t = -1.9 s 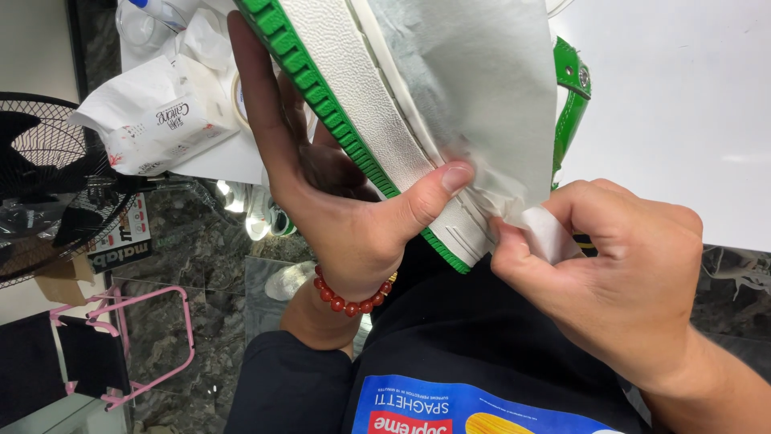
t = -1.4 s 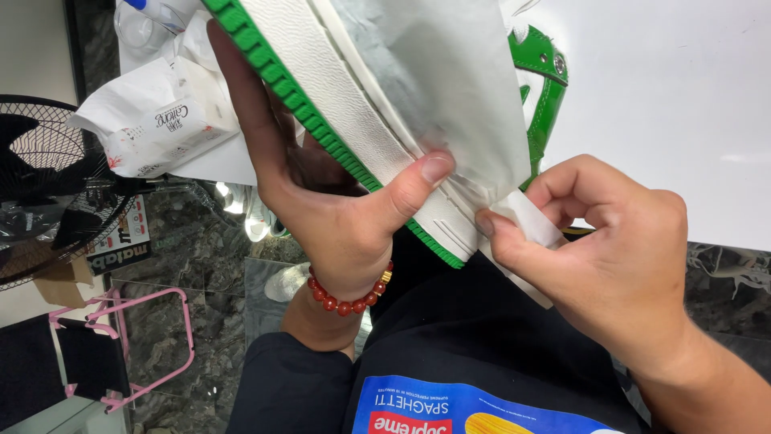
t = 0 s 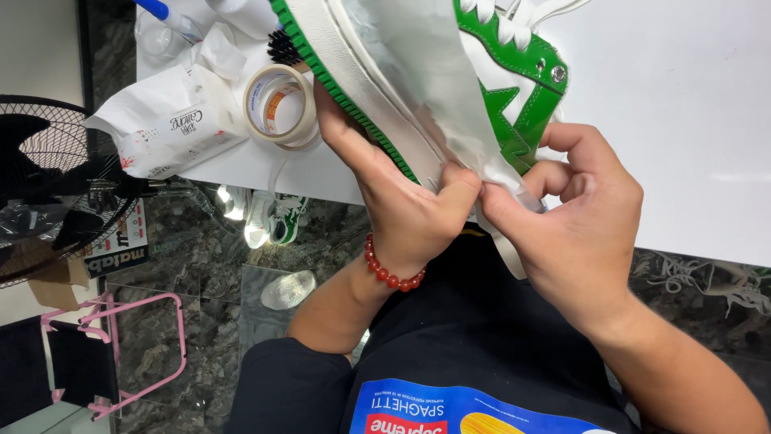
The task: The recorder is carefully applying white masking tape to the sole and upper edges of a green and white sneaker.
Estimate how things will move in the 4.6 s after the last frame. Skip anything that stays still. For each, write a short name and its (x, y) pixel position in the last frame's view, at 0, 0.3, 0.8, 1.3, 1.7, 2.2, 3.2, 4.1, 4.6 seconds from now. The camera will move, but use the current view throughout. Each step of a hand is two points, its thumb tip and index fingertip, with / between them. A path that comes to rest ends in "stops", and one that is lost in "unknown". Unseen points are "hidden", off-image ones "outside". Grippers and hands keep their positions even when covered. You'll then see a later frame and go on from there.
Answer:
green and white sneaker: (428, 78) (436, 77) (469, 89) (474, 88) (469, 93) (467, 96) (455, 97) (451, 94) (456, 101)
wide white masking tape roll: (506, 241) (511, 250) (537, 261) (530, 252) (532, 247) (524, 250) (522, 249) (526, 226) (529, 245)
left hand: (460, 165)/(329, 88) (468, 174)/(333, 91) (468, 183)/(351, 60) (475, 181)/(351, 51) (470, 175)/(341, 42) (472, 176)/(337, 46) (458, 170)/(336, 49) (484, 175)/(329, 73) (464, 167)/(343, 53)
right hand: (488, 184)/(517, 137) (486, 187)/(522, 134) (522, 189)/(546, 123) (517, 187)/(556, 111) (507, 193)/(568, 97) (505, 187)/(546, 102) (501, 198)/(557, 93) (497, 173)/(595, 56) (502, 196)/(609, 80)

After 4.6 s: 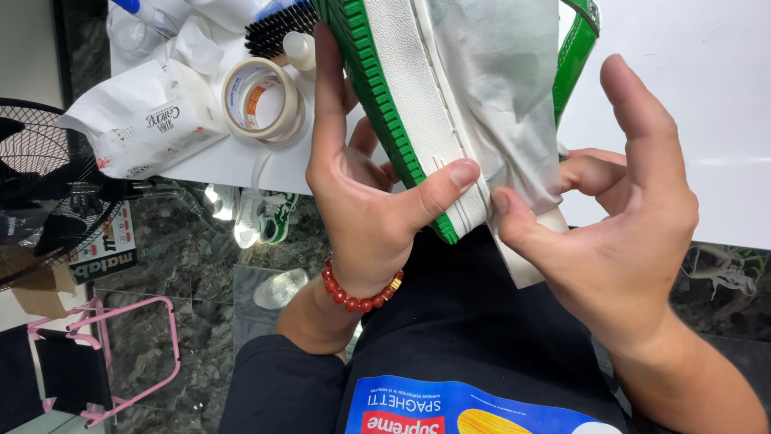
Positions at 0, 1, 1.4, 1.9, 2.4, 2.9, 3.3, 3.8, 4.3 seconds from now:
wide white masking tape roll: (530, 247) (537, 270) (542, 287) (536, 289) (519, 266) (531, 291) (531, 288) (516, 273) (530, 242)
left hand: (465, 168)/(333, 44) (451, 154)/(343, 31) (461, 151)/(340, 24) (463, 153)/(343, 22) (448, 139)/(349, 21) (451, 146)/(349, 22) (457, 150)/(344, 23) (450, 148)/(340, 24) (468, 145)/(334, 28)
right hand: (502, 196)/(617, 75) (502, 207)/(642, 58) (515, 199)/(571, 75) (510, 203)/(564, 77) (504, 196)/(604, 60) (513, 197)/(560, 83) (513, 200)/(554, 92) (501, 204)/(575, 84) (509, 197)/(630, 49)

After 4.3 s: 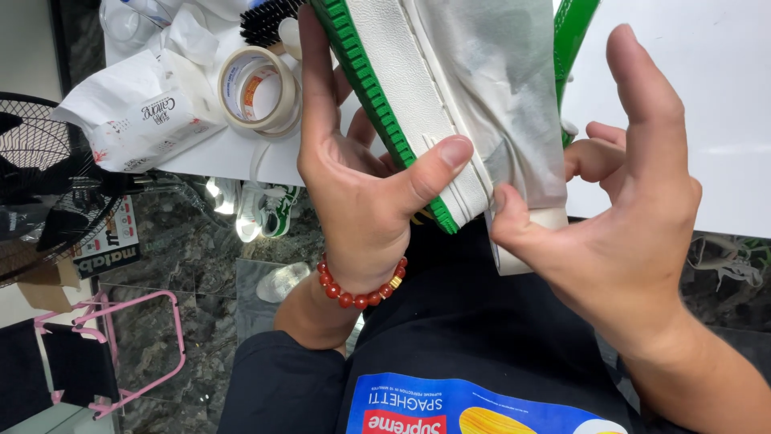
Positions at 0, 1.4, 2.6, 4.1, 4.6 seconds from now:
green and white sneaker: (452, 94) (447, 93) (442, 96) (442, 92) (431, 98)
wide white masking tape roll: (526, 241) (523, 284) (523, 258) (520, 245) (518, 251)
left hand: (461, 144)/(321, 25) (442, 146)/(335, 16) (433, 143)/(334, 22) (436, 140)/(332, 29) (426, 147)/(321, 30)
right hand: (505, 195)/(627, 41) (507, 215)/(563, 84) (498, 205)/(566, 90) (502, 195)/(582, 80) (494, 196)/(592, 80)

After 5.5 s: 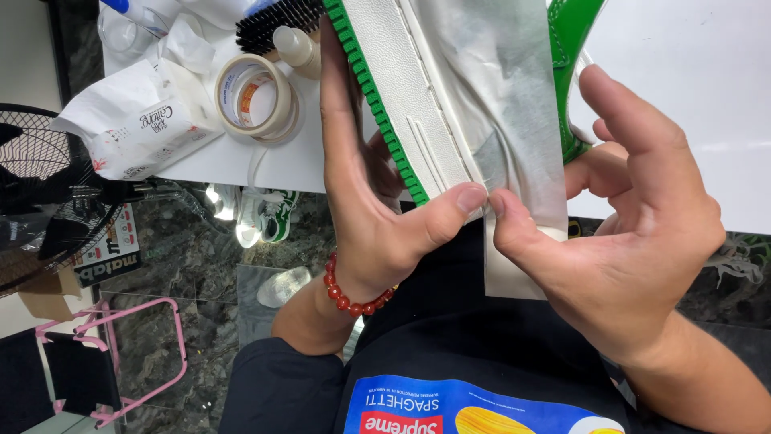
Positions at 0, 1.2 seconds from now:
left hand: (469, 191)/(335, 48) (445, 155)/(349, 29)
right hand: (500, 192)/(594, 87) (497, 195)/(628, 71)

